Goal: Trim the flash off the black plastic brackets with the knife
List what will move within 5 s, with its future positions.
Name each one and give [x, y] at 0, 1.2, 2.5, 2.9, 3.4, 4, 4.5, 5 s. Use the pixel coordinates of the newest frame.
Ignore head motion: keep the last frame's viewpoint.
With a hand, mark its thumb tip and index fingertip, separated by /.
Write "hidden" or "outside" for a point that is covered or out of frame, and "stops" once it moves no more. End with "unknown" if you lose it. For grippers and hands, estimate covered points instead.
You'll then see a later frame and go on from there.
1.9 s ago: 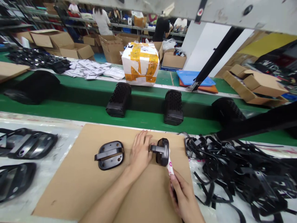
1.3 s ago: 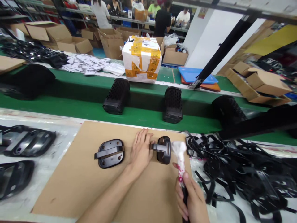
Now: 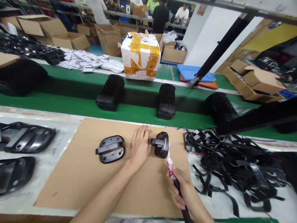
black plastic bracket plate: [161, 145] [155, 173] [164, 159] [166, 156] [166, 149] [163, 151] outside hidden
left hand: [148, 139]/[152, 131] [160, 149]/[155, 146] [161, 148]/[160, 150] [157, 140]/[159, 149] [159, 144]/[158, 142] [156, 146]/[151, 148] outside unknown
right hand: [171, 164]/[165, 173] [157, 157]/[154, 145] [160, 143]/[159, 142] [166, 140]/[164, 138] [163, 144]/[162, 137] [162, 145]/[159, 147] [160, 143]/[158, 143] [162, 142]/[158, 142]

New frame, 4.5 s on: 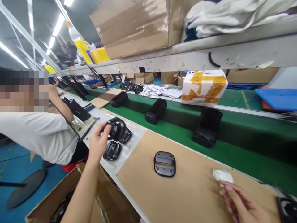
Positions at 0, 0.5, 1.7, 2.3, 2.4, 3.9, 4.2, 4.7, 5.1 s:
black plastic bracket plate: [165, 164] [165, 164] hidden [194, 159] [195, 160] hidden [193, 160] [195, 162] [205, 171]
black U-shaped plastic strip: hidden hidden hidden outside outside outside outside [244, 195] [210, 179]
right hand: [226, 185]/[220, 186] [230, 185]/[220, 183] outside outside outside unknown

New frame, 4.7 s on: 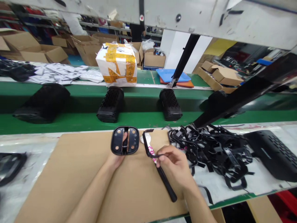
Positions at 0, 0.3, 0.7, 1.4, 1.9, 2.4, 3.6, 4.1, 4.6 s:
black plastic bracket plate: [125, 141] [131, 144] [134, 146] [131, 145] [131, 145] [131, 144] [127, 142] [131, 143] [132, 145]
black U-shaped plastic strip: [148, 147] [132, 150] [138, 152] hidden hidden hidden hidden hidden hidden
black U-shaped plastic strip: [206, 192] [206, 192] [206, 192] [195, 194] [201, 189] [169, 147] [175, 152] stops
left hand: [128, 134]/[129, 132] [131, 140]/[135, 138] [129, 138]/[133, 141] [127, 136]/[134, 137] [128, 136]/[134, 138] [127, 134]/[132, 136] [125, 137]/[128, 137] [125, 135]/[129, 135] [128, 135]/[131, 136]
right hand: [160, 156]/[159, 155] [140, 159]/[135, 157] [143, 163]/[135, 155] [194, 191]/[181, 188] [194, 171]/[186, 173] [166, 143]/[158, 140] [146, 152]/[138, 150] [139, 156]/[131, 155] [141, 152]/[138, 148]

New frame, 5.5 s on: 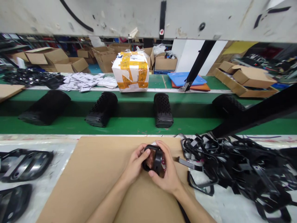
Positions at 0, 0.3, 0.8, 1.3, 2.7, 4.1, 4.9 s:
hammer with white-wrapped head: [173, 186] [173, 186] [173, 186] [173, 186] [173, 186] [168, 180] [162, 189]
black plastic bracket plate: [155, 159] [156, 161] [156, 161] [155, 162] [166, 156] [146, 152] [151, 153]
left hand: [150, 149]/[151, 150] [150, 151]/[147, 155] [150, 151]/[146, 155] [149, 150]/[146, 154] [150, 152]/[152, 161] [137, 148]/[139, 142] [140, 151]/[140, 140]
right hand: [150, 170]/[158, 144] [153, 171]/[158, 144] [154, 172]/[157, 145] [153, 174]/[157, 145] [169, 161]/[172, 140] [168, 178]/[164, 163] [163, 190]/[160, 183]

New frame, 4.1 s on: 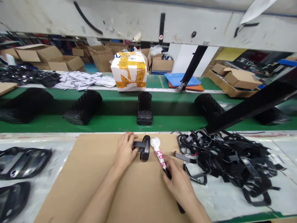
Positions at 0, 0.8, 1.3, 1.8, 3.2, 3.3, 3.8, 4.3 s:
hammer with white-wrapped head: [166, 172] [162, 180] [173, 172] [158, 177] [165, 169] [165, 169] [165, 181] [175, 178]
black plastic bracket plate: [145, 148] [150, 149] [150, 147] [150, 145] [147, 152] [147, 151] [152, 150] [154, 149]
left hand: [136, 145]/[138, 138] [139, 147]/[139, 137] [137, 148]/[139, 136] [137, 147]/[138, 136] [139, 144]/[140, 150] [138, 144]/[140, 147] [141, 150]/[142, 139] [142, 149]/[141, 138]
right hand: [165, 171]/[162, 158] [162, 180]/[159, 176] [167, 177]/[165, 172] [161, 174]/[159, 175] [158, 172]/[158, 164] [161, 171]/[160, 166] [162, 179]/[161, 174] [169, 177]/[168, 180]

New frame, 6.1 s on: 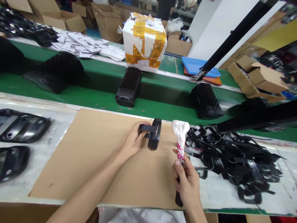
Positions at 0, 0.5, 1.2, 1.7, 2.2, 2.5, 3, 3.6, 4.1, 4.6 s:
hammer with white-wrapped head: [180, 161] [178, 160] [176, 152] [175, 150] [174, 155] [181, 170] [168, 173] [182, 173] [172, 170] [167, 174]
black plastic bracket plate: [154, 134] [157, 137] [163, 143] [162, 144] [159, 140] stops
right hand: [175, 159]/[172, 152] [165, 163]/[168, 153] [165, 151]/[166, 158] [169, 145]/[171, 156] [169, 153]/[165, 157] [178, 167]/[171, 168] [166, 170]/[161, 171] [181, 169]/[171, 168] [173, 167]/[164, 165] [167, 167]/[160, 174]

